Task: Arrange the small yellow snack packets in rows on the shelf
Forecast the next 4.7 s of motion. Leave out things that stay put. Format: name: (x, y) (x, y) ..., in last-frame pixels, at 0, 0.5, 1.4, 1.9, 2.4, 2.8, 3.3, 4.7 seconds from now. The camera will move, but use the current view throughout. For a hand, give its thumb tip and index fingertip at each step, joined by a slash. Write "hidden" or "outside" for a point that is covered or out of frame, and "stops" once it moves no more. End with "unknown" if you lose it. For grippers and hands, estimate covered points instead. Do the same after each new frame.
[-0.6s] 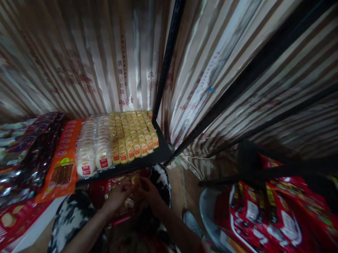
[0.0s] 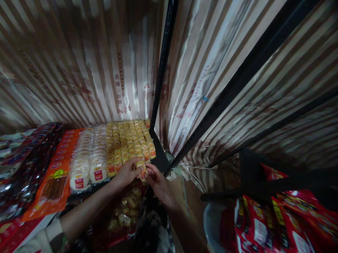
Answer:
small yellow snack packet: (142, 170) (154, 129) (150, 123) hidden hidden hidden (147, 125) (147, 125)
left hand: (144, 168)/(143, 163) (153, 126)/(153, 123) (149, 124)/(149, 123) (149, 124)/(150, 123) (148, 123)/(149, 121) (150, 124)/(151, 121) (156, 140)/(162, 135) unknown
right hand: (145, 175)/(144, 165) (156, 131)/(156, 126) (152, 126)/(149, 127) (151, 127)/(148, 128) (152, 127)/(149, 129) (153, 127)/(151, 128) (156, 135)/(153, 134) (113, 219)/(108, 215)

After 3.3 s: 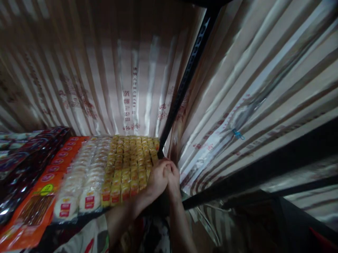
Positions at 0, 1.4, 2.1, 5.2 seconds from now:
small yellow snack packet: hidden hidden (119, 239) (159, 146)
right hand: (166, 162)/(163, 159) outside (124, 245)/(126, 230) (168, 151)/(159, 149)

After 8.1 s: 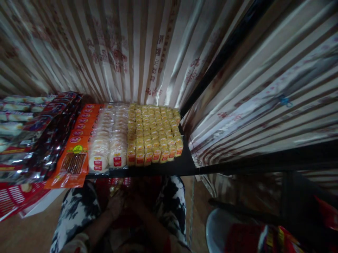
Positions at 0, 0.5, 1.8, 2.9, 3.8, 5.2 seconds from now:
small yellow snack packet: hidden hidden (172, 181) (185, 118) hidden (179, 122)
left hand: (122, 204)/(128, 197) (133, 196)/(134, 195) (177, 179)/(175, 168) (188, 118)/(189, 112) (183, 121)/(183, 120) (196, 155)/(199, 155)

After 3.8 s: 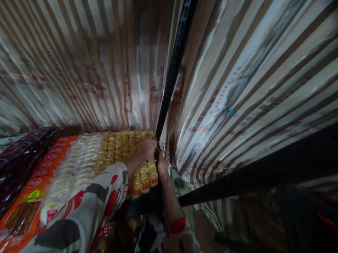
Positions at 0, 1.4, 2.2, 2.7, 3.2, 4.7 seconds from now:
left hand: (153, 143)/(154, 141) (160, 183)/(165, 182) outside/(93, 252) unknown
right hand: (162, 150)/(155, 146) (172, 164)/(162, 156) outside/(91, 251) unknown

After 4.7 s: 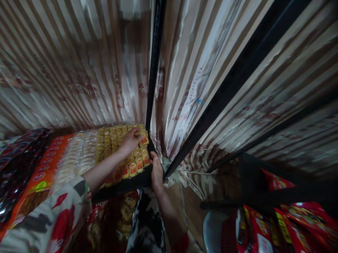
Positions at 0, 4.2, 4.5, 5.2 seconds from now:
small yellow snack packet: hidden hidden (110, 212) (131, 182)
left hand: (142, 136)/(141, 131) (96, 240)/(106, 228) (105, 217)/(108, 202) (127, 180)/(125, 168)

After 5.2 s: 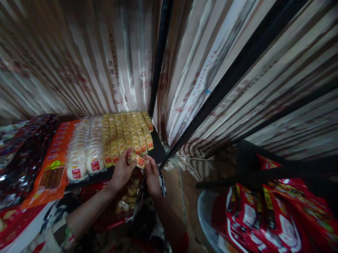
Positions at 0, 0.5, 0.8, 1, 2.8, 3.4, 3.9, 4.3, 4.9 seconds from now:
small yellow snack packet: (138, 161) (153, 123) (154, 123) (154, 126) (150, 127) stops
left hand: (135, 159)/(133, 149) (150, 123)/(151, 114) (153, 123)/(156, 116) (152, 126)/(157, 121) (147, 165)/(154, 162) unknown
right hand: (148, 161)/(145, 156) (154, 142)/(152, 138) (155, 142)/(151, 138) (158, 138)/(155, 134) (160, 139)/(157, 136) unknown

